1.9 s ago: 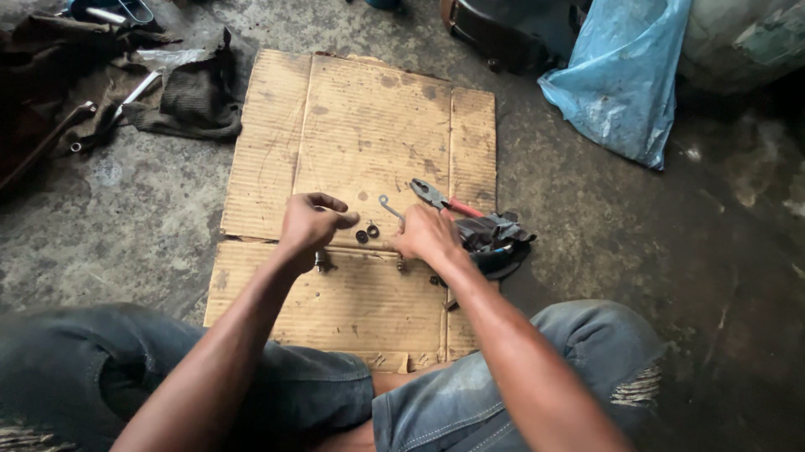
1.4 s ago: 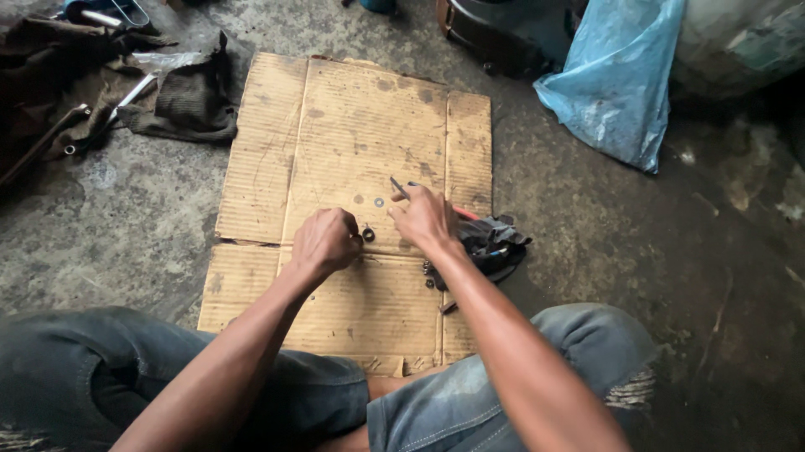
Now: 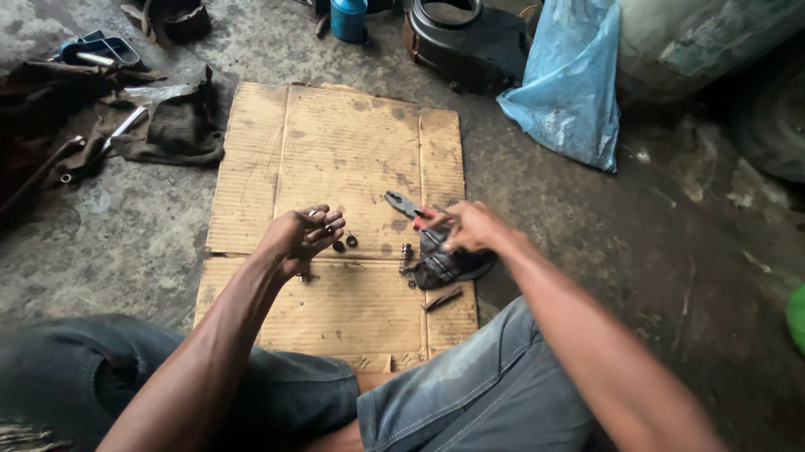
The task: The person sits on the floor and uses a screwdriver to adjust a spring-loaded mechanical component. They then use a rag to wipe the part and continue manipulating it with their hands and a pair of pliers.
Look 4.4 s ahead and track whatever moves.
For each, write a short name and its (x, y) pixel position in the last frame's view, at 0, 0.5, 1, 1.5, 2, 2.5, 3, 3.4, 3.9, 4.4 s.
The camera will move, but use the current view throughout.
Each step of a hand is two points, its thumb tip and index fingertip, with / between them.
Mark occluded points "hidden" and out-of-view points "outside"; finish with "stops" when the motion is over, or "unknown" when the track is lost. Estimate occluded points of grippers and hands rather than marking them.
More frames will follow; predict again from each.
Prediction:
green-handled screwdriver: (463, 230) (454, 237) (453, 236) (457, 235) (458, 237) (449, 239) (420, 226) (403, 219) (392, 234) (398, 235)
metal piston rod: (320, 223) (320, 227) (322, 227) (323, 229) (325, 224) (328, 220) (340, 218) (343, 222) (342, 226) (341, 229)
small silver washer: hidden hidden hidden hidden hidden hidden (364, 212) (347, 216) hidden hidden
dark plaid rag: (448, 260) (443, 263) (445, 266) (450, 265) (450, 264) (441, 264) (452, 238) stops
left hand: (319, 215)/(327, 207) (320, 216)/(325, 207) (318, 216)/(324, 211) (320, 218)/(325, 212) (317, 216)/(328, 210) (323, 212)/(338, 208) (333, 216)/(338, 213) (342, 204)/(360, 218) (345, 212)/(358, 218) (337, 205)/(352, 218)
right hand: (447, 249)/(432, 226) (421, 231)/(427, 215) (426, 247)/(421, 231) (436, 249)/(426, 228) (447, 241)/(426, 232) (431, 247)/(419, 230) (372, 214)/(370, 206) (350, 213)/(354, 206) stops

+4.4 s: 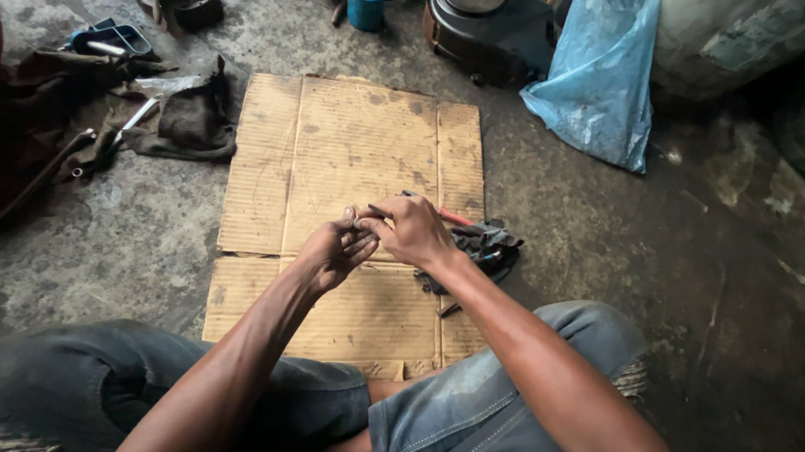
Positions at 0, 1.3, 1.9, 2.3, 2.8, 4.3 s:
green-handled screwdriver: (413, 241) (442, 249) (409, 242) (387, 244) (385, 243) (396, 232)
metal piston rod: (352, 231) (329, 211) (291, 208) (289, 206) (297, 211) (343, 223)
small silver washer: hidden (330, 204) (288, 204) (287, 203) (295, 208) hidden
black rubber seal: (351, 248) (351, 248) (351, 248) (353, 244) (354, 243) (346, 217)
left hand: (348, 207)/(364, 220) (316, 195)/(329, 212) (282, 199)/(295, 207) (280, 199)/(294, 206) (287, 202)/(301, 209) (329, 202)/(369, 208)
right hand: (365, 221)/(366, 212) (413, 259)/(421, 244) (376, 244)/(366, 234) (352, 251)/(355, 241) (351, 251)/(360, 242) (351, 225)/(350, 208)

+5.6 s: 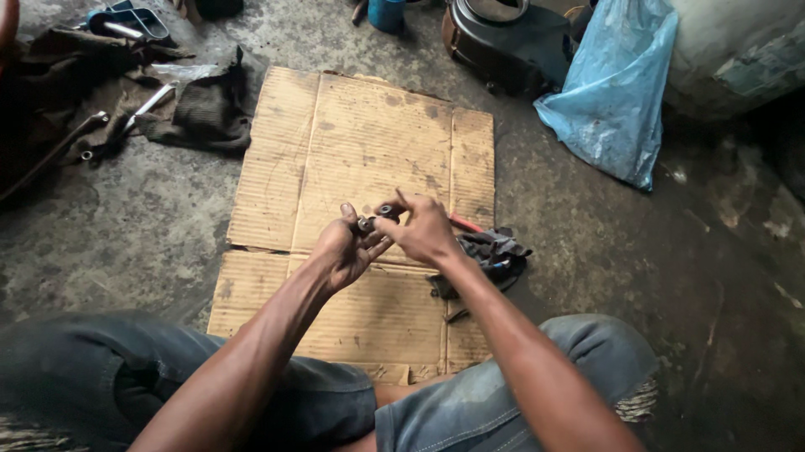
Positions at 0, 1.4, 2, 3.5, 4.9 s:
green-handled screwdriver: (425, 234) (417, 234) (423, 232) (436, 216) (423, 236)
metal piston rod: (361, 227) (362, 232) (355, 223) (350, 226) (345, 216)
coil spring: (387, 211) (385, 225) (393, 217) (403, 200) (361, 217)
left hand: (343, 205)/(379, 214) (356, 210)/(384, 217) (348, 193)/(373, 205) (340, 204)/(365, 212) (337, 197)/(382, 198)
right hand: (380, 223)/(381, 210) (371, 231)/(372, 217) (373, 222)/(372, 218) (387, 213)/(395, 198) (365, 235)/(374, 217)

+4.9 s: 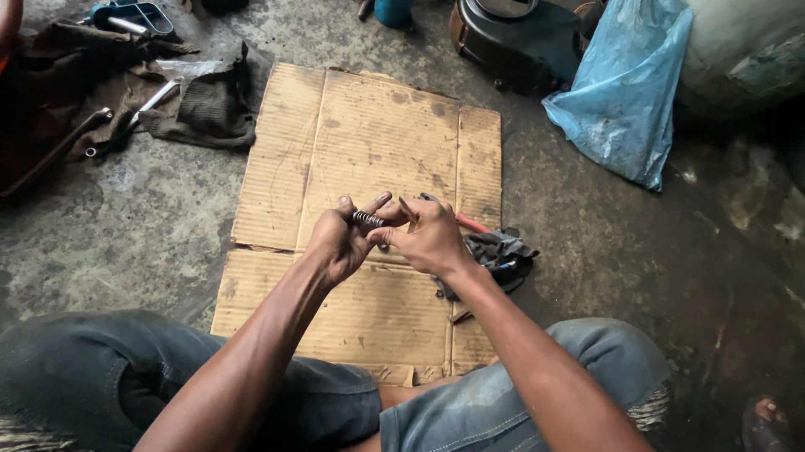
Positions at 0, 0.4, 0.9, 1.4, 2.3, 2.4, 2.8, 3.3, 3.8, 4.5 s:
green-handled screwdriver: (430, 239) (424, 247) (417, 248) (410, 242) (394, 267) (393, 264) (398, 269) (396, 273) (395, 269) (389, 280)
metal piston rod: (351, 216) (352, 217) (345, 213) (345, 209) (324, 219) (323, 217) (331, 219) (330, 209) (335, 207) (334, 202)
coil spring: (367, 218) (360, 225) (358, 226) (354, 233) (336, 225) (336, 223) (346, 228) (345, 222) (347, 220) hidden
left hand: (344, 197)/(389, 199) (346, 199)/(381, 195) (349, 196)/(357, 199) (351, 196)/(352, 191) (323, 200)/(321, 199) (321, 198)/(321, 197) (331, 199)/(324, 200) (333, 192)/(331, 196) (338, 190)/(336, 195) (344, 185)/(332, 187)
right hand: (372, 238)/(380, 219) (366, 259)/(379, 239) (363, 256)/(375, 240) (351, 262)/(387, 228) (395, 280)/(390, 260) (396, 277)/(391, 260) (396, 275)/(394, 257) (391, 279)/(385, 256) (393, 278)/(387, 254) (385, 279)/(378, 269)

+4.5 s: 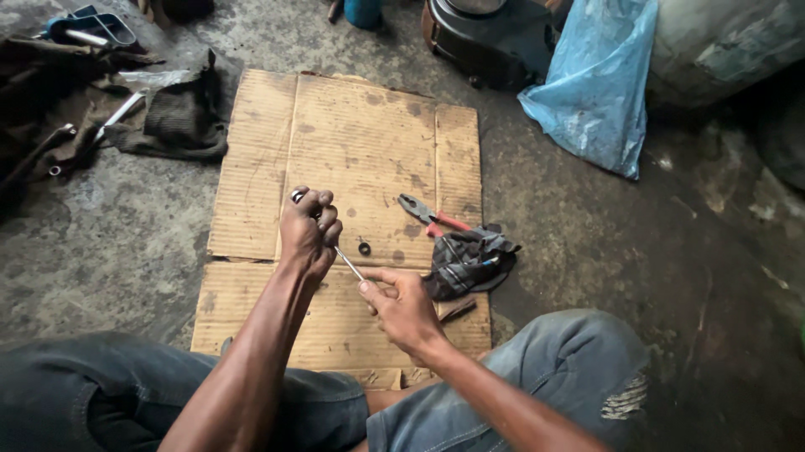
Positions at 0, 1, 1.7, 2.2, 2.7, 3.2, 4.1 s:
left hand: (318, 191)/(306, 193) (305, 206)/(294, 188) (311, 204)/(300, 190) (305, 199)/(290, 188) (306, 199)/(290, 189) (312, 202)/(297, 192) (309, 204)/(291, 197)
right hand: (361, 284)/(355, 275) (358, 291)/(352, 265) (377, 301)/(363, 260) (358, 280)/(354, 258) (361, 277)/(359, 280) (359, 272)/(353, 293) (353, 281)/(358, 271)

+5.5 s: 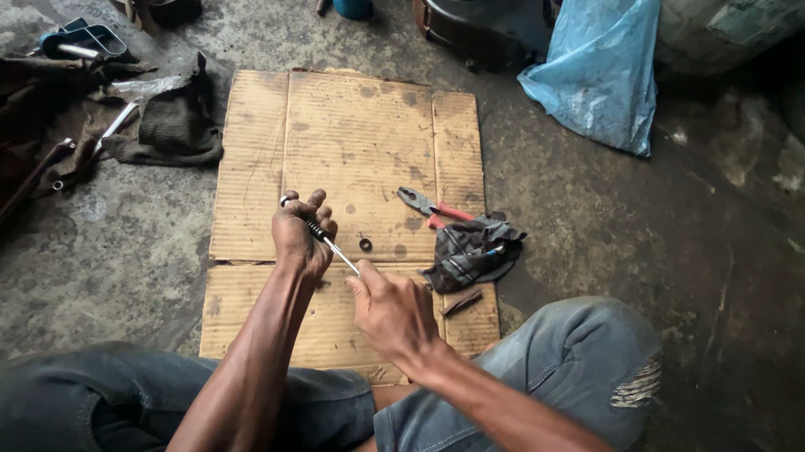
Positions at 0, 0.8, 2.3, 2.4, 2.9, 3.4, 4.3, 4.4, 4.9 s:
left hand: (313, 205)/(294, 191) (304, 205)/(287, 195) (309, 208)/(289, 192) (310, 208)/(292, 193) (304, 204)/(285, 190) (299, 197)/(281, 188) (313, 204)/(293, 189) stops

